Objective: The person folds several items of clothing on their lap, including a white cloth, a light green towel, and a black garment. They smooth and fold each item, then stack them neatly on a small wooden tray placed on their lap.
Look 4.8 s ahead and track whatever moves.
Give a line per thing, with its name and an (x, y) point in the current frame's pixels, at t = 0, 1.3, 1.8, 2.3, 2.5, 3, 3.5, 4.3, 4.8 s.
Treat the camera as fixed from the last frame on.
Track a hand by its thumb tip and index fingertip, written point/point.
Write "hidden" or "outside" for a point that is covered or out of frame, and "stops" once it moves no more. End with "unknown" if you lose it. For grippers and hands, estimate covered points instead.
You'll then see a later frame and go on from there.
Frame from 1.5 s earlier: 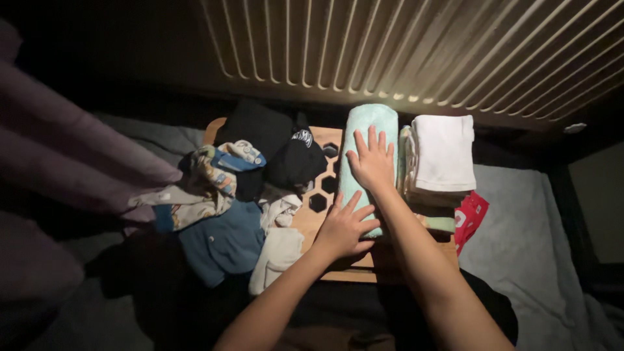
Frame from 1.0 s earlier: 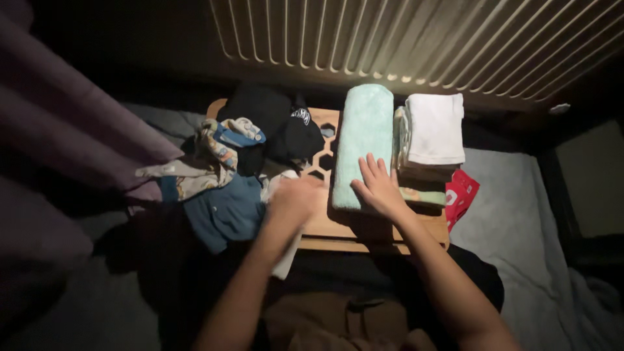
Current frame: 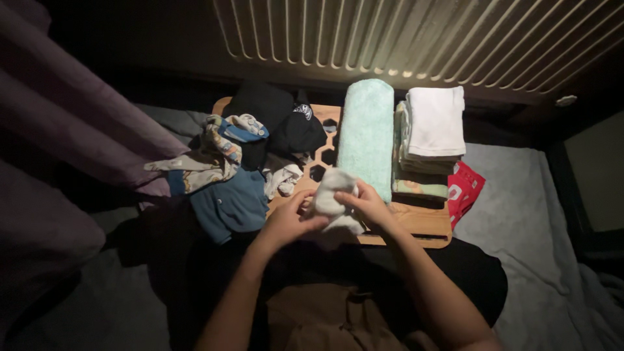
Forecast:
small white cloth: (336, 200) (341, 156) (360, 202) (359, 199) (361, 199) (345, 201) (370, 135) (374, 131) (374, 131)
left hand: (325, 223)/(317, 195) (322, 187)/(322, 179) (361, 192)/(364, 179) (373, 189)/(376, 179) (371, 191)/(375, 180) (323, 173)/(325, 170) (337, 153)/(347, 144) (365, 136)/(364, 115) (365, 136)/(359, 114)
right hand: (338, 197)/(336, 184) (384, 181)/(380, 178) (392, 192)/(388, 183) (382, 189)/(384, 186) (377, 198)/(377, 190) (380, 194)/(376, 192) (395, 164)/(391, 150) (367, 133)/(376, 113) (365, 151)/(377, 131)

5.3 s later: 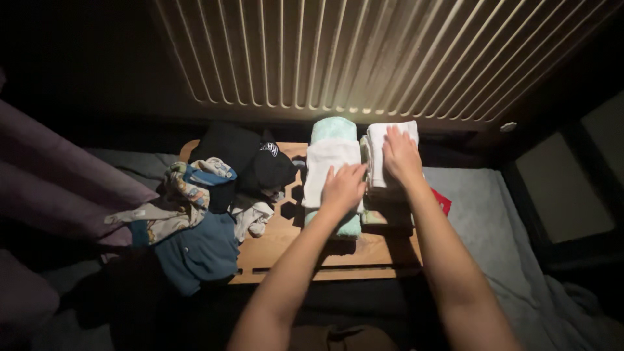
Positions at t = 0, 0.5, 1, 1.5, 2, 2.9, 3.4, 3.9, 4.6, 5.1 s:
bunch of folded white cloths: (393, 156) (392, 155) (395, 157) (395, 153) (393, 153) (373, 160) (352, 152) (330, 170) (325, 175) (325, 175)
left hand: (364, 184)/(364, 164) (372, 188)/(364, 181) (370, 192)/(377, 183) (366, 193)/(376, 182) (367, 196)/(373, 187) (366, 159)/(355, 165) (338, 151)/(336, 139) (321, 169)/(310, 154) (330, 181)/(325, 158) (263, 212)/(260, 200)
right hand: (385, 146)/(386, 131) (389, 151)/(390, 136) (396, 154)/(393, 140) (400, 173)/(395, 150) (388, 184)/(389, 153) (373, 186)/(370, 159) (361, 159)/(360, 148) (344, 172)/(365, 145) (326, 159)/(323, 144) (319, 164)/(324, 143)

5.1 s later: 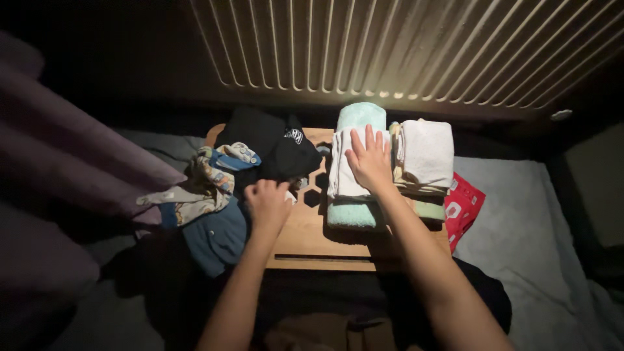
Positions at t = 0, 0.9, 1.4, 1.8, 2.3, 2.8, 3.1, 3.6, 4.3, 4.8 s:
small white sleeveless shirt: (278, 200) (326, 295) (342, 300) (331, 273) (320, 223) (324, 211) (342, 147) (353, 208) (351, 208) (350, 203)
left hand: (288, 200)/(285, 187) (331, 252)/(327, 209) (346, 274)/(345, 259) (337, 233)/(337, 220) (268, 197)/(267, 193) (260, 191)/(263, 189) (271, 192)/(271, 178) (301, 237)/(303, 227) (310, 234)/(299, 230) (297, 218)/(287, 210)
right hand: (347, 153)/(354, 131) (343, 213)/(336, 210) (355, 224)/(350, 217) (359, 250)/(348, 231) (369, 212)/(366, 209) (394, 201)/(390, 199) (431, 168)/(428, 160) (403, 205)/(397, 198) (395, 224)/(398, 211) (409, 214)/(407, 211)

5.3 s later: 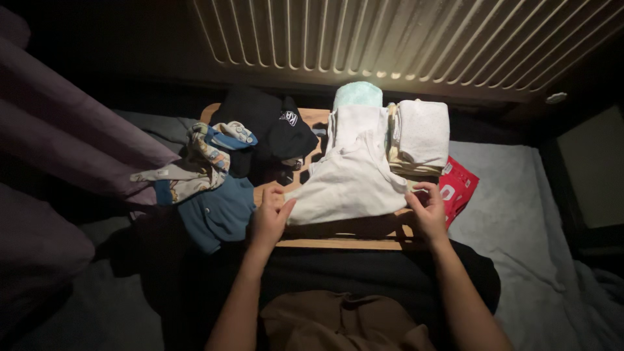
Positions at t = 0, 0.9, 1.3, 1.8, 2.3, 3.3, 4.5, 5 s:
small white sleeveless shirt: (347, 186) (347, 191) (341, 212) (346, 191) (341, 173) (312, 225) (307, 227) (304, 231)
left hand: (293, 202)/(281, 194) (269, 213)/(269, 206) (254, 189)/(254, 184) (268, 175)/(268, 172) (268, 186)/(272, 177) (317, 205)/(313, 189) (291, 204)/(283, 179) (283, 199)/(272, 176)
right hand: (410, 196)/(412, 190) (430, 206)/(423, 195) (444, 191)/(435, 184) (439, 169)/(432, 168) (419, 188)/(411, 180) (328, 202)/(322, 187) (340, 282)/(334, 282) (331, 300)/(331, 300)

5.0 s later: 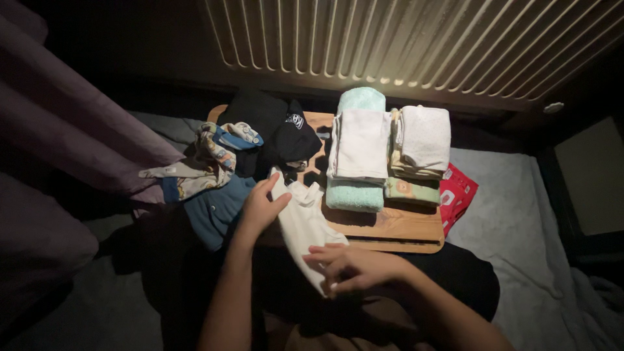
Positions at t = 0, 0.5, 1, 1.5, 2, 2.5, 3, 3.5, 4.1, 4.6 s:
small white sleeveless shirt: (308, 228) (307, 221) (306, 215) (323, 222) (323, 222) (325, 226) (329, 224) (342, 214) (346, 204) (334, 189)
left hand: (287, 197)/(276, 174) (295, 219)/(292, 177) (290, 232)/(299, 182) (294, 251)/(321, 205) (304, 240)/(315, 210) (329, 216)/(329, 197) (325, 222)/(335, 209) (304, 231)/(293, 220) (310, 205)/(311, 195) (302, 187)/(308, 175)
right hand: (336, 294)/(335, 294) (337, 281)/(333, 282) (325, 253)/(324, 254) (343, 208)/(338, 206) (345, 209)/(343, 204) (342, 216)/(338, 211) (339, 214)/(330, 195) (361, 192)/(362, 191) (375, 186)/(375, 182) (372, 185)/(373, 186)

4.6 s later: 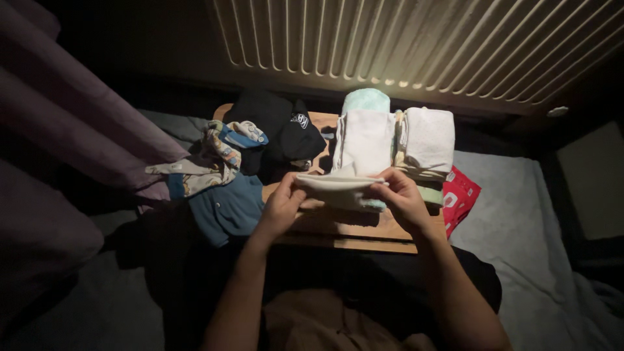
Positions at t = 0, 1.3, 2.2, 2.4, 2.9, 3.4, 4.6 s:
small white sleeveless shirt: (338, 189) (301, 220) (307, 218) (307, 219) (312, 221) (316, 226) (374, 140)
left hand: (306, 187)/(312, 175) (316, 210)/(312, 188) (334, 249)/(319, 196) (334, 251)/(319, 197) (306, 194)/(299, 171) (302, 204)/(290, 191) (356, 160)/(341, 133)
right hand: (376, 187)/(377, 187) (328, 246)/(320, 223) (356, 230)/(359, 231) (356, 234)/(360, 234) (335, 237)/(344, 224) (346, 232)/(346, 221) (395, 133)/(392, 123)

